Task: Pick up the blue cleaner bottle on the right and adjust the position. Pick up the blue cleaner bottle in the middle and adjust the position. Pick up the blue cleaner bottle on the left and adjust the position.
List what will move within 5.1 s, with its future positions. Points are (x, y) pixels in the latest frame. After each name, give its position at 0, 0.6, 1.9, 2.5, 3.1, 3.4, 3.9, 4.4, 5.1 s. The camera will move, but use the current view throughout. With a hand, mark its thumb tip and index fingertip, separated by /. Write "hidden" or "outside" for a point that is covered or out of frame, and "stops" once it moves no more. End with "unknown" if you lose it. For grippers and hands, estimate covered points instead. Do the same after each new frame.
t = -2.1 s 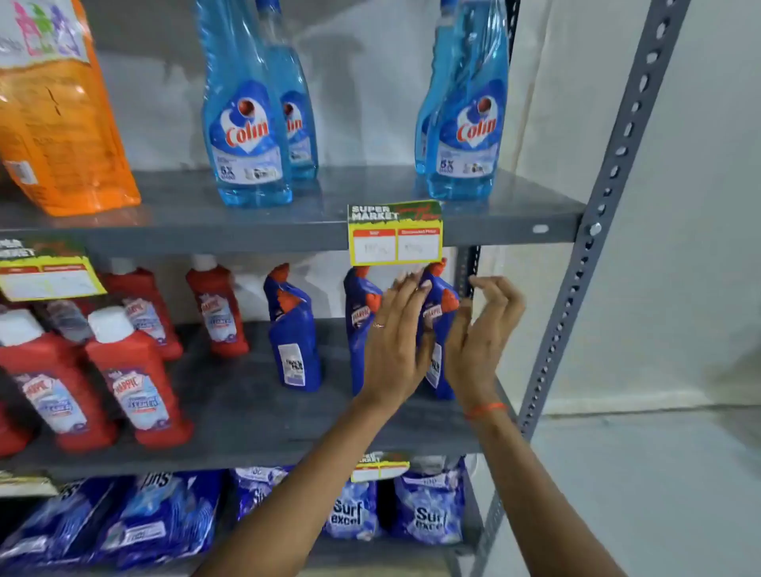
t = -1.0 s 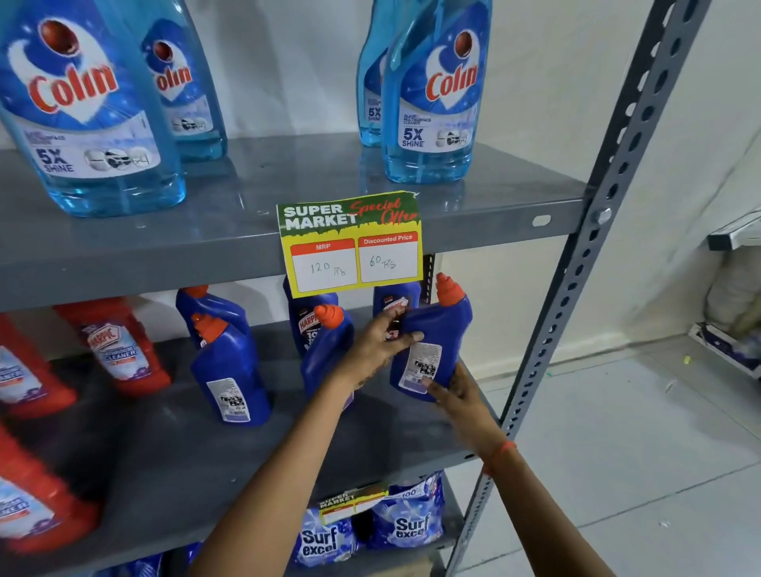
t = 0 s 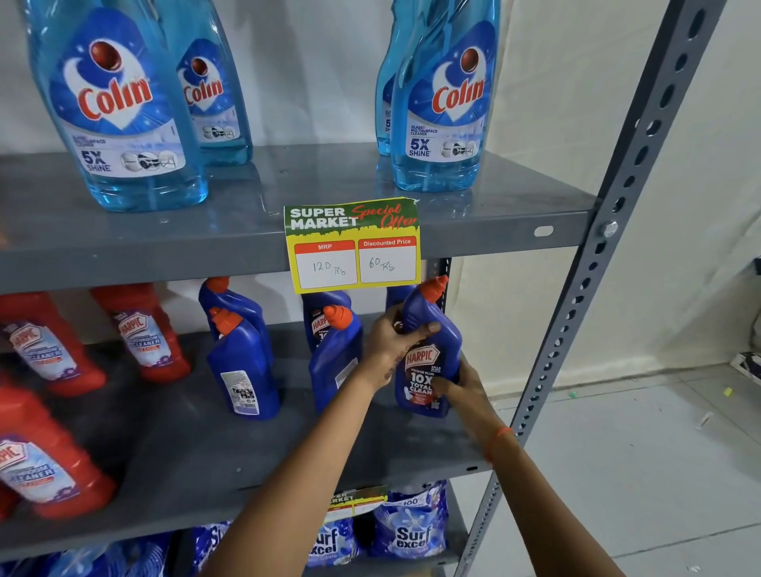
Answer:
blue Harpic cleaner bottle with red cap: (335, 360) (335, 360) (335, 365) (334, 356) (341, 368) (336, 378) stops
left hand: (432, 325)/(420, 314) (420, 350)/(408, 338) (340, 371)/(320, 355) (356, 346)/(326, 337) (337, 363)/(325, 325) (321, 381)/(313, 340) (316, 392)/(272, 350) (209, 368)/(188, 357) (224, 368)/(225, 358)
right hand: (427, 381)/(431, 353) (438, 377)/(434, 346) (338, 414)/(352, 384) (332, 412)/(359, 391) (335, 421)/(358, 381) (330, 428)/(359, 391) (352, 406)/(377, 373) (258, 378)/(257, 355) (244, 412)/(265, 388)

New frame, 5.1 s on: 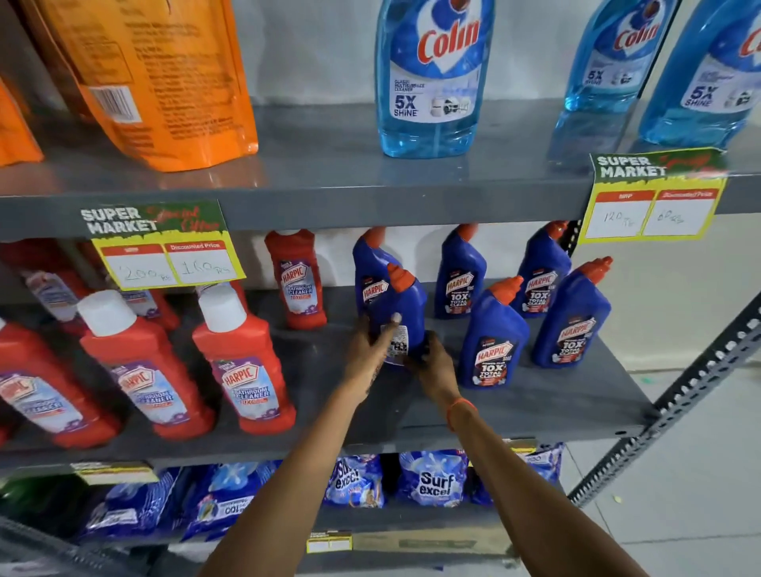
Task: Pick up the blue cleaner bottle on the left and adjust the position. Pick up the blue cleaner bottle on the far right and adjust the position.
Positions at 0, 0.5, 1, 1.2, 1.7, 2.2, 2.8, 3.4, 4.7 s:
blue Harpic cleaner bottle with red cap: (398, 316) (400, 307) (400, 315) (416, 325) (389, 330) (387, 330) (391, 342) (393, 364) (390, 370)
left hand: (398, 318)/(386, 310) (413, 307)/(388, 289) (404, 316)/(386, 316) (405, 327)/(399, 320) (399, 342)/(383, 310) (391, 350)/(377, 329) (381, 393)/(370, 374) (382, 419)/(368, 396) (485, 376)/(467, 357)
right hand: (400, 360)/(414, 341) (396, 356)/(410, 338) (368, 381)/(424, 323) (393, 377)/(408, 334) (401, 371)/(399, 336) (401, 368)/(399, 333) (404, 393)/(408, 361) (404, 422)/(409, 385) (505, 381)/(509, 355)

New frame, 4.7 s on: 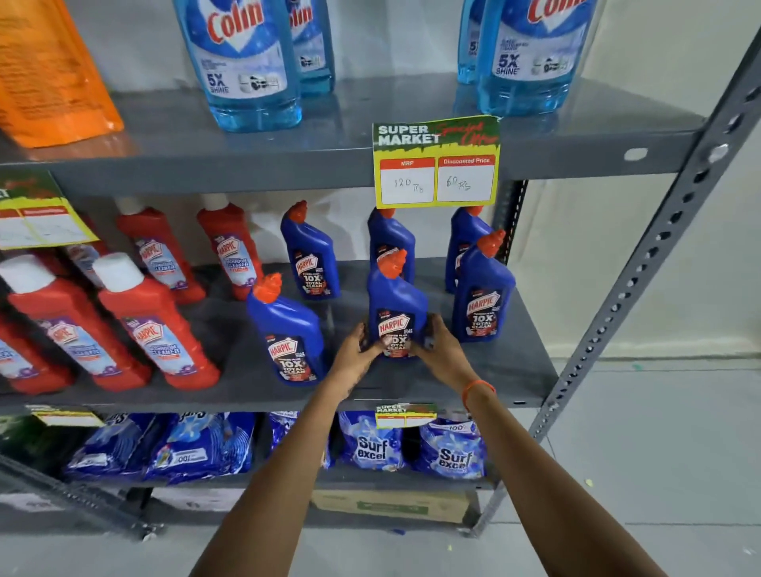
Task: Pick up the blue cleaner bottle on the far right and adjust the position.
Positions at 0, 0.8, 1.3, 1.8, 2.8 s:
blue Harpic cleaner bottle with red cap: (482, 292) (482, 292) (484, 290) (488, 310) (496, 329)
blue Harpic cleaner bottle with red cap: (396, 309) (397, 335) stops
left hand: (389, 343)/(380, 326) (410, 348)/(353, 307) (481, 321)/(448, 290) (476, 336)/(464, 324) (486, 351)/(472, 341)
right hand: (406, 349)/(417, 325) (441, 351)/(448, 320) (497, 321)/(520, 296) (503, 339)/(508, 321) (502, 358)/(514, 338)

